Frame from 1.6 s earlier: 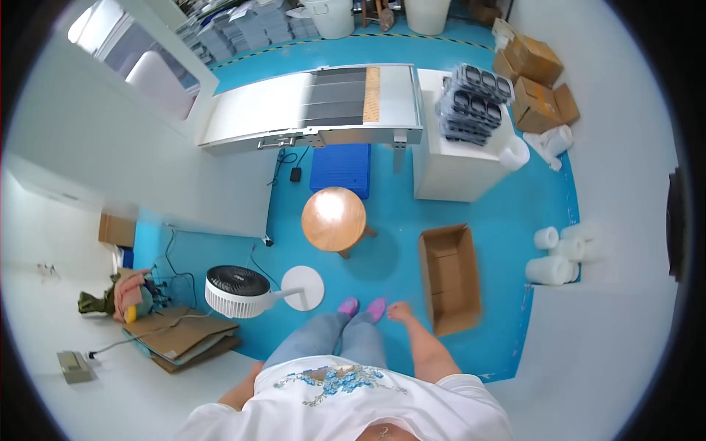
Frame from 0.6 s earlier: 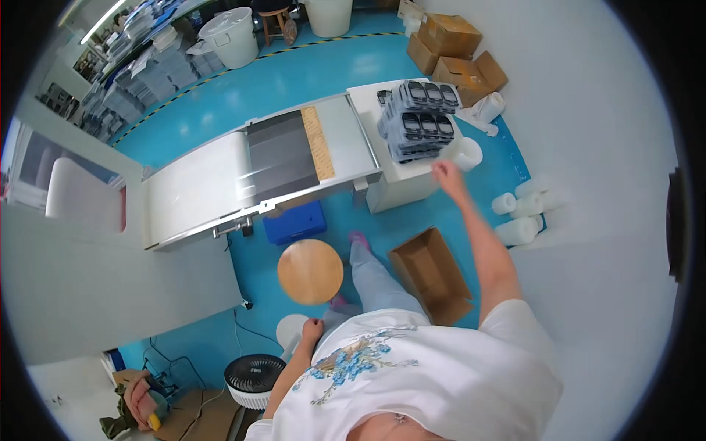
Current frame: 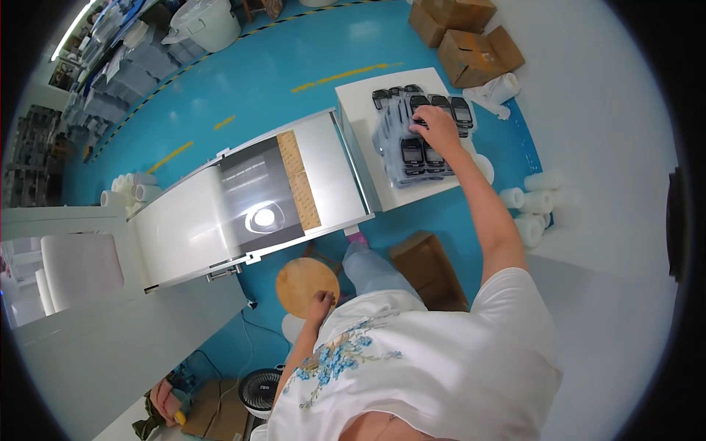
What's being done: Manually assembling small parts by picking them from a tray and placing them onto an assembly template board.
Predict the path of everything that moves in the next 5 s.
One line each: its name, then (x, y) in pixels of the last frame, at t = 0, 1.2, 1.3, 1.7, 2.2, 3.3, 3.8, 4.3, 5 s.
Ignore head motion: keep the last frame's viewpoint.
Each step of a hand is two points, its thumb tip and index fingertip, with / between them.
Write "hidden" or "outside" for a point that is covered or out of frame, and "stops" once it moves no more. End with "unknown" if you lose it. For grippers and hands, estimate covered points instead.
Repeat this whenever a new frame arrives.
stack of black printed panel sheets: (439, 110) (439, 110) (439, 110) (439, 110) (439, 110) (441, 109) (452, 87) (435, 68) (309, 247)
left hand: (329, 291)/(330, 294) (319, 291)/(318, 295) (317, 290)/(317, 295) (317, 290)/(317, 293) (330, 288)/(329, 290) (409, 152)/(408, 114) (394, 168)/(394, 164) (383, 171)/(390, 177) (291, 225)/(332, 223)
right hand: (414, 127)/(417, 118) (456, 120)/(470, 95) (454, 123)/(464, 93) (454, 134)/(452, 89) (464, 145)/(482, 142) (468, 96)/(459, 100) (484, 85)/(476, 83) (473, 66)/(464, 63) (368, 229)/(331, 209)

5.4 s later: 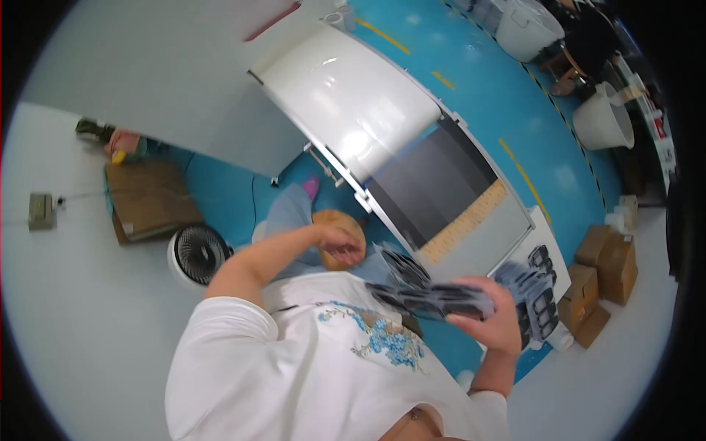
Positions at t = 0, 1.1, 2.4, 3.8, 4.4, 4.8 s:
stack of black printed panel sheets: (430, 295) (335, 257) (311, 223) (289, 211) (316, 226) (318, 223)
left hand: (360, 245)/(357, 255) (337, 266)/(346, 264) (298, 211)/(310, 201) (282, 226)/(304, 193) (300, 216)/(317, 203) (298, 216)/(315, 199)
right hand: (448, 322)/(455, 283) (347, 288)/(342, 260) (376, 286)/(393, 277) (285, 228)/(298, 203) (335, 252)/(344, 249) (331, 245)/(347, 234)

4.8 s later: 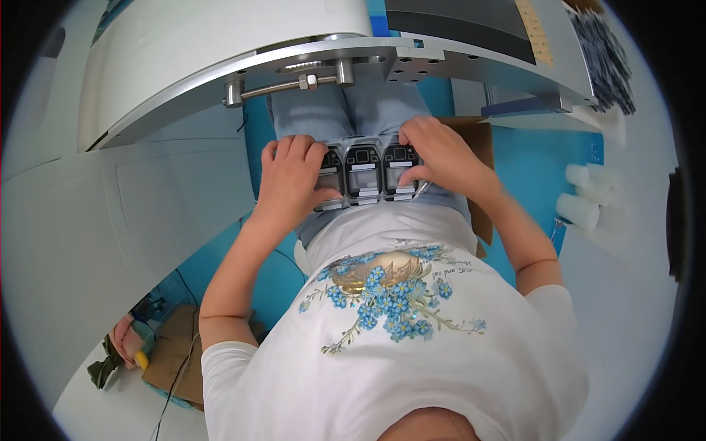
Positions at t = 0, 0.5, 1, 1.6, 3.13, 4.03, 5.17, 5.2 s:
strip of three black panel frames: (364, 171) (351, 179) (359, 166) stops
left hand: (331, 194)/(325, 150) (319, 182)/(303, 166) (301, 161)/(293, 162) (299, 164)/(293, 167) (314, 165)/(307, 163) (298, 175)/(296, 168) (305, 174)/(302, 169) (302, 177)/(302, 173)
right hand: (407, 179)/(409, 144) (414, 172)/(419, 160) (407, 143)/(419, 126) (377, 149)/(381, 137) (406, 150)/(410, 142) (412, 152)/(415, 148) (409, 156)/(414, 151) (409, 157)/(415, 153)

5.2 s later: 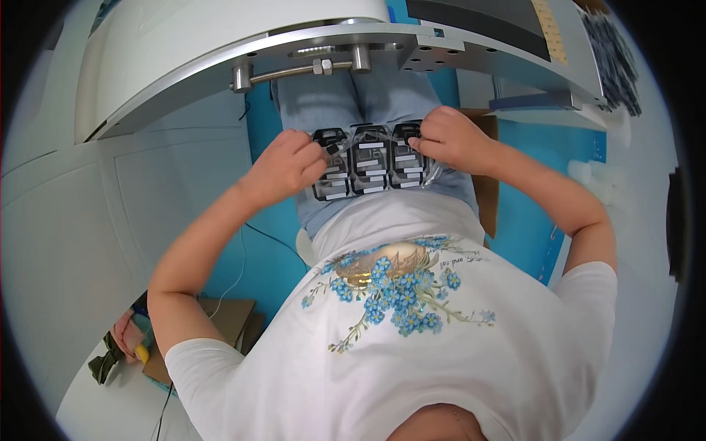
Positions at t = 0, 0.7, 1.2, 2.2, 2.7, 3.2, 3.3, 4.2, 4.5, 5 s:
strip of three black panel frames: (371, 153) (374, 143) (262, 71) outside outside outside outside outside outside outside
clear backing film: hidden hidden hidden hidden hidden hidden hidden (177, 5) outside outside
left hand: (310, 165)/(310, 160) (321, 161)/(320, 157) (193, 101)/(187, 97) (159, 11)/(154, 12) (158, 10)/(154, 11) (152, 18)/(152, 12) (148, 24)/(153, 14) (145, 13)/outside (135, 22)/(162, 1) outside
right hand: (420, 147)/(427, 143) (441, 142)/(444, 140) (369, 23)/(374, 14) outside outside outside (183, 1)/(175, 1) outside/(184, 5) outside outside

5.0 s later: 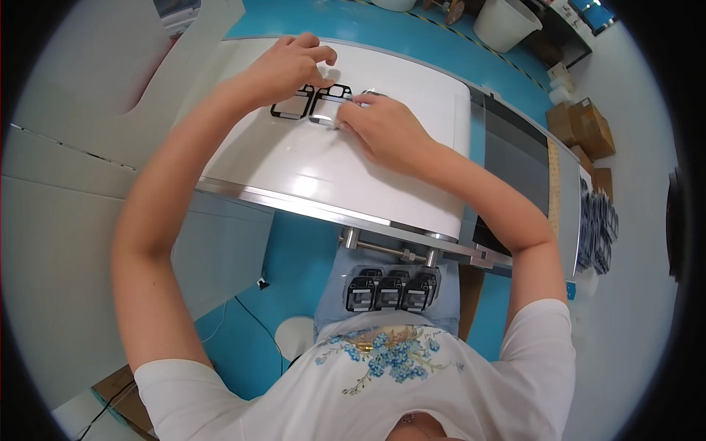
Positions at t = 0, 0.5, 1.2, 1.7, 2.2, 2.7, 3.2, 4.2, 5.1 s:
strip of three black panel frames: (389, 293) (389, 293) (389, 293) (389, 293) (392, 296) (393, 284) (394, 285) (394, 285) (482, 154)
clear backing film: (342, 112) (366, 114) (533, 333) hidden hidden hidden hidden hidden hidden
left hand: (290, 75)/(327, 81) (333, 80)/(362, 87) (313, 89)/(377, 82) (354, 293)/(370, 277) (357, 300)/(373, 275) (357, 278)/(356, 262) (353, 274)/(352, 265) (349, 279)/(353, 275) (444, 122)/(439, 116)
right hand: (353, 128)/(348, 124) (376, 128)/(379, 125) (547, 328)/(547, 330) (505, 297)/(502, 301) (426, 297)/(434, 289) (428, 283)/(437, 283) (430, 285)/(437, 284) (432, 292)/(435, 289) (523, 164)/(527, 162)

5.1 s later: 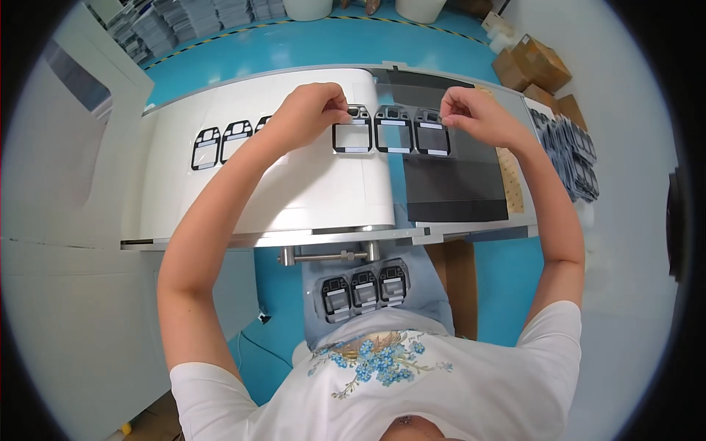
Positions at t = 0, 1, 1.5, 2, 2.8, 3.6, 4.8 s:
strip of three black panel frames: (394, 130) (384, 129) (376, 139) stops
left hand: (345, 115)/(337, 112) (336, 122)/(337, 113) (382, 299)/(360, 269) (196, 170)/(192, 165) (202, 149)/(200, 154) (360, 305)/(350, 287) (256, 231)/(258, 224)
right hand: (446, 121)/(449, 118) (424, 108)/(423, 93) (312, 79)/(314, 70) (212, 123)/(194, 127) (207, 131)/(205, 134) (229, 66)/(215, 75) unknown

